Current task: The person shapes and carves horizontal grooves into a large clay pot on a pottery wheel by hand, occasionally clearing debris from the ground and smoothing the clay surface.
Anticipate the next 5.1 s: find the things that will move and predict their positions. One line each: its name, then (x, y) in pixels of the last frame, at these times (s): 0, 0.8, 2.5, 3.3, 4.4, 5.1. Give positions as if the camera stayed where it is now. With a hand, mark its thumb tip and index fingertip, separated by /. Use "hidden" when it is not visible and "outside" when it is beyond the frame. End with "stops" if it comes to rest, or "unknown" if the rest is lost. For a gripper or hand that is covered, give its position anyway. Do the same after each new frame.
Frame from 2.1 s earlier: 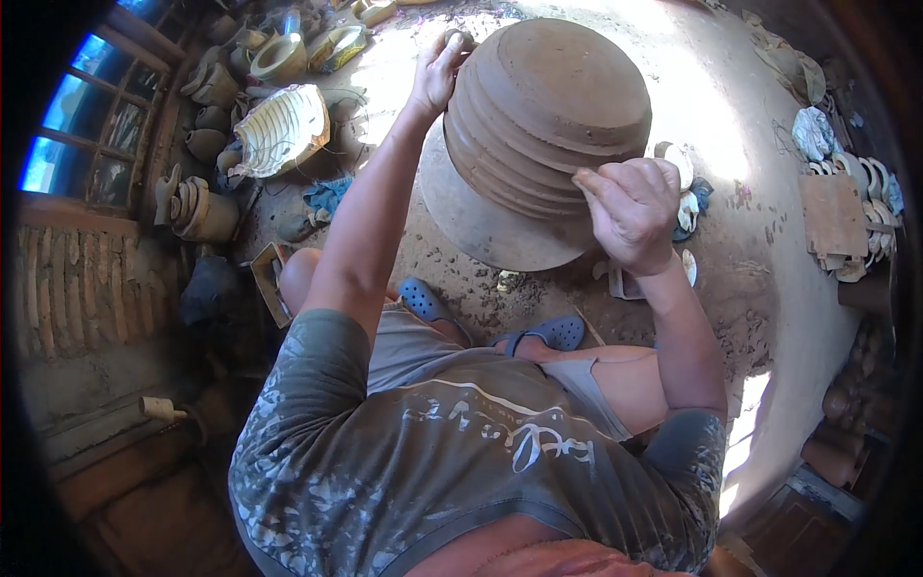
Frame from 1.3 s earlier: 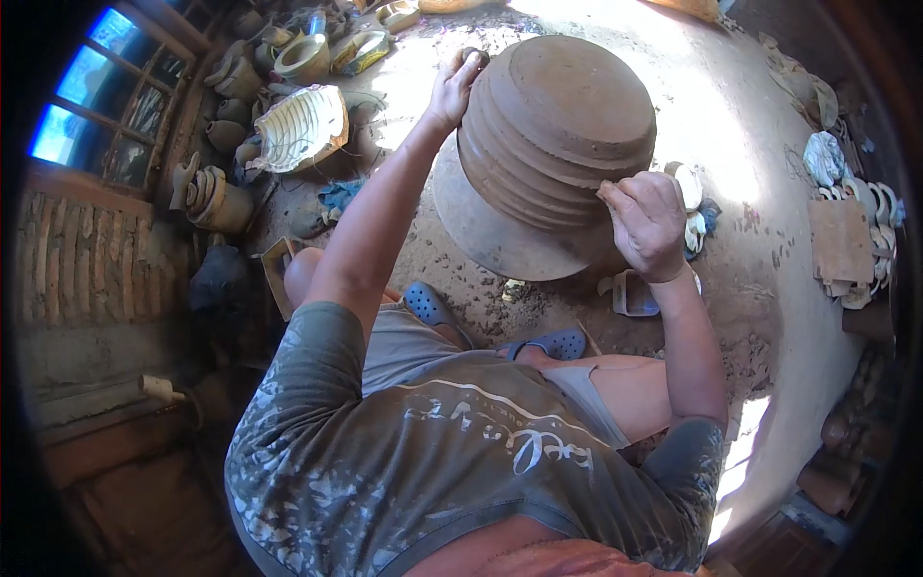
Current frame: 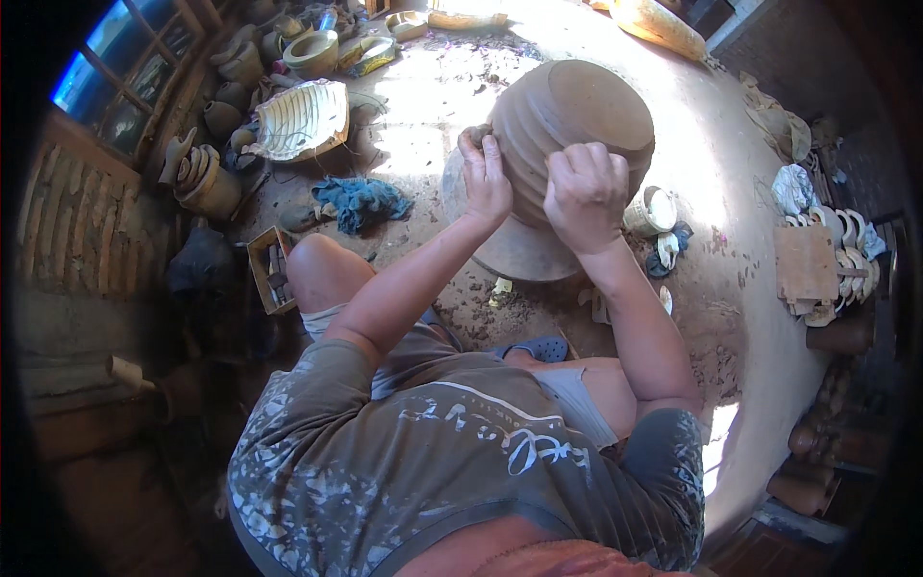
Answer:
round gray pottery wheel: (519, 248) (522, 233) (512, 234) (514, 238) (517, 239) (476, 211)
small clay-covered carving tool: (551, 159) (522, 280) (574, 184) (570, 178) (586, 187) (500, 209)
left hand: (488, 137)/(480, 128) (513, 271)/(516, 301) (492, 272)/(484, 232) (463, 255)/(470, 208) (463, 255)/(469, 211) (533, 270)/(523, 248)
right hand: (558, 171)/(558, 175) (528, 295)/(527, 282) (573, 188)/(575, 183) (573, 186)/(574, 180) (591, 191)/(588, 186) (510, 214)/(508, 209)

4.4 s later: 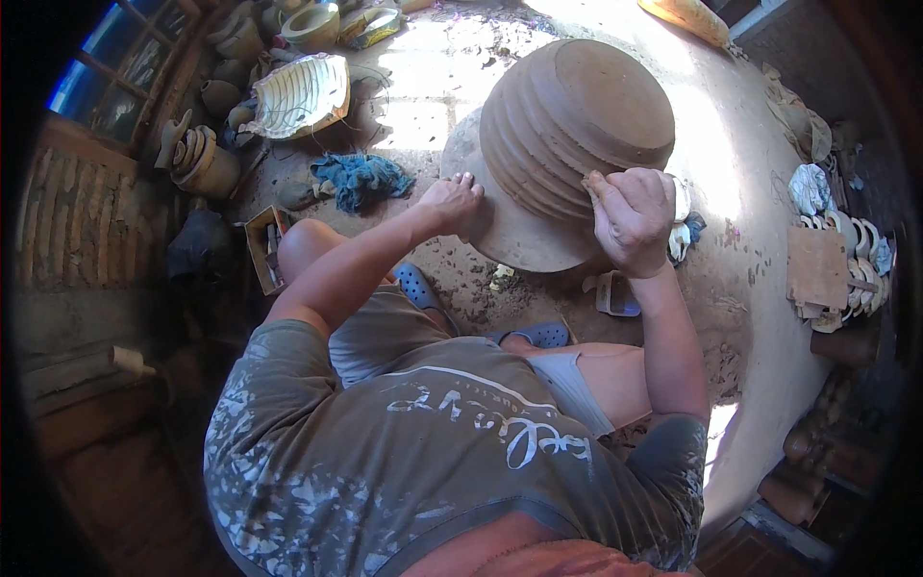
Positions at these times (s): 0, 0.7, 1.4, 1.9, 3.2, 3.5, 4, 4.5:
round gray pottery wheel: (519, 225) (477, 195) (509, 220) (516, 228) stops
small clay-covered carving tool: (593, 182) (494, 204) (579, 174) (659, 191) (530, 280) (540, 276) (607, 223) (575, 180)
left hand: (462, 239)/(470, 193) (535, 258)/(526, 234) (493, 255)/(488, 238) (453, 235)/(461, 202) (532, 271)/(515, 298) (544, 277)/(532, 287) (509, 262)/(493, 241) (484, 259)/(469, 208)
right hand: (598, 186)/(596, 181) (506, 211)/(504, 206) (589, 191)/(585, 177) (663, 199)/(666, 191) (526, 296)/(531, 279) (543, 293)/(546, 278) (602, 233)/(609, 229) (575, 182)/(589, 194)

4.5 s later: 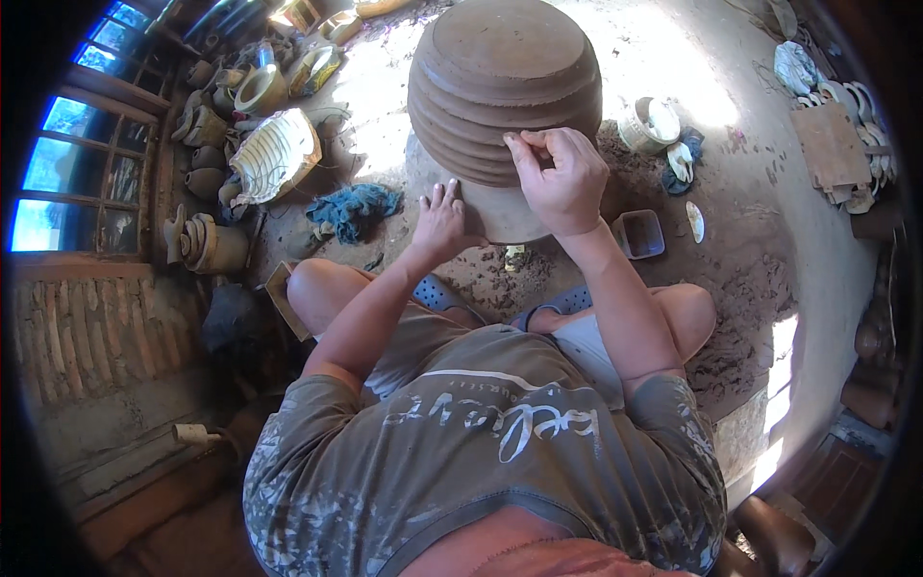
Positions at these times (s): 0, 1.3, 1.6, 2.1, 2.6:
small clay-covered carving tool: (512, 138) hidden (494, 207) (521, 248) (534, 244)
left hand: (483, 245)/(453, 202) (522, 235)/(512, 218) (506, 236)/(488, 227) (518, 234)/(525, 268) (532, 233)/(538, 264)
right hand: (514, 140)/(532, 146) (483, 199)/(511, 136) (501, 215)/(509, 213) (521, 262)/(527, 255) (534, 261)/(536, 241)

